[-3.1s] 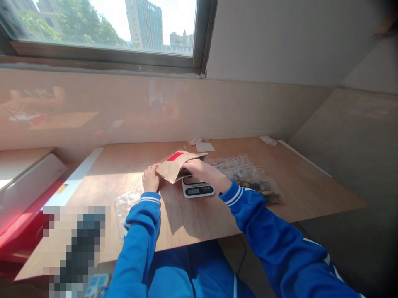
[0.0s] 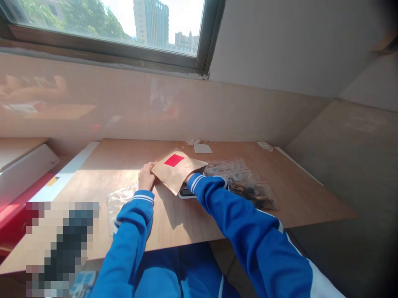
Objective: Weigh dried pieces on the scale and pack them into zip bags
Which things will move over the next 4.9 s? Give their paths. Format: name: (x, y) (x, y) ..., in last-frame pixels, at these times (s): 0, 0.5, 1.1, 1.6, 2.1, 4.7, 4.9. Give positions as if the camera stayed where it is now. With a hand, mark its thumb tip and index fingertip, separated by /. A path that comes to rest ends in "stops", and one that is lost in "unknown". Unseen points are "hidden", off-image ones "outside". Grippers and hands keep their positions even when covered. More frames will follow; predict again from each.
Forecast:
kraft paper pouch with red label: (175, 170) (175, 170) (173, 165) (173, 160) (172, 159) (172, 165) (171, 163)
dark dried slice: hidden hidden hidden (205, 161) (199, 168) hidden hidden

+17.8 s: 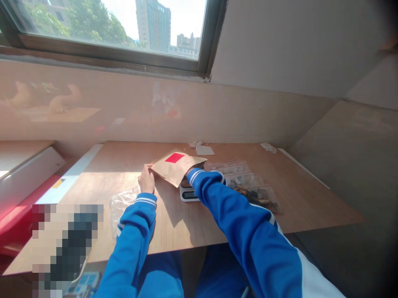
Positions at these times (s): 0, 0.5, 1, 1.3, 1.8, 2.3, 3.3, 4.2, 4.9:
kraft paper pouch with red label: (175, 166) (174, 167) (166, 162) (174, 157) (171, 152) (170, 151) (166, 148) stops
dark dried slice: hidden hidden hidden (201, 154) (199, 183) (198, 181) hidden hidden hidden

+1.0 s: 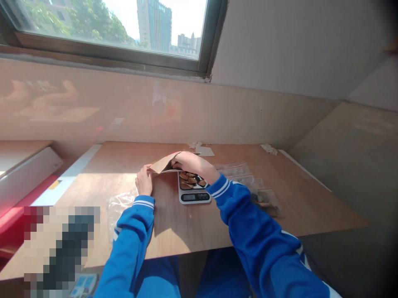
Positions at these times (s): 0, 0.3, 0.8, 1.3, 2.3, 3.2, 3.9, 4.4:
kraft paper pouch with red label: (165, 164) (173, 159) (170, 153) (169, 153) (165, 150) (167, 151) (166, 150) (164, 154)
dark dried slice: hidden (201, 156) (198, 185) (197, 183) hidden hidden hidden hidden
small dark dried piece: hidden hidden hidden hidden hidden hidden (197, 168) (166, 142)
right hand: (177, 163)/(175, 167) (205, 161)/(203, 161) (203, 189)/(200, 189) (203, 189)/(198, 186) (214, 195)/(209, 191) (204, 179)/(201, 178) (201, 169)/(198, 168) (169, 141)/(165, 143)

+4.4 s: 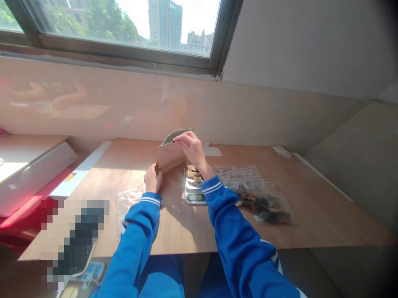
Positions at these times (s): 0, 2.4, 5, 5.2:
clear zip bag: (129, 203) (173, 204) (180, 181) (179, 181)
right hand: (177, 140)/(173, 142) (181, 204)/(177, 205) (209, 176)/(208, 175) (211, 172)/(210, 171)

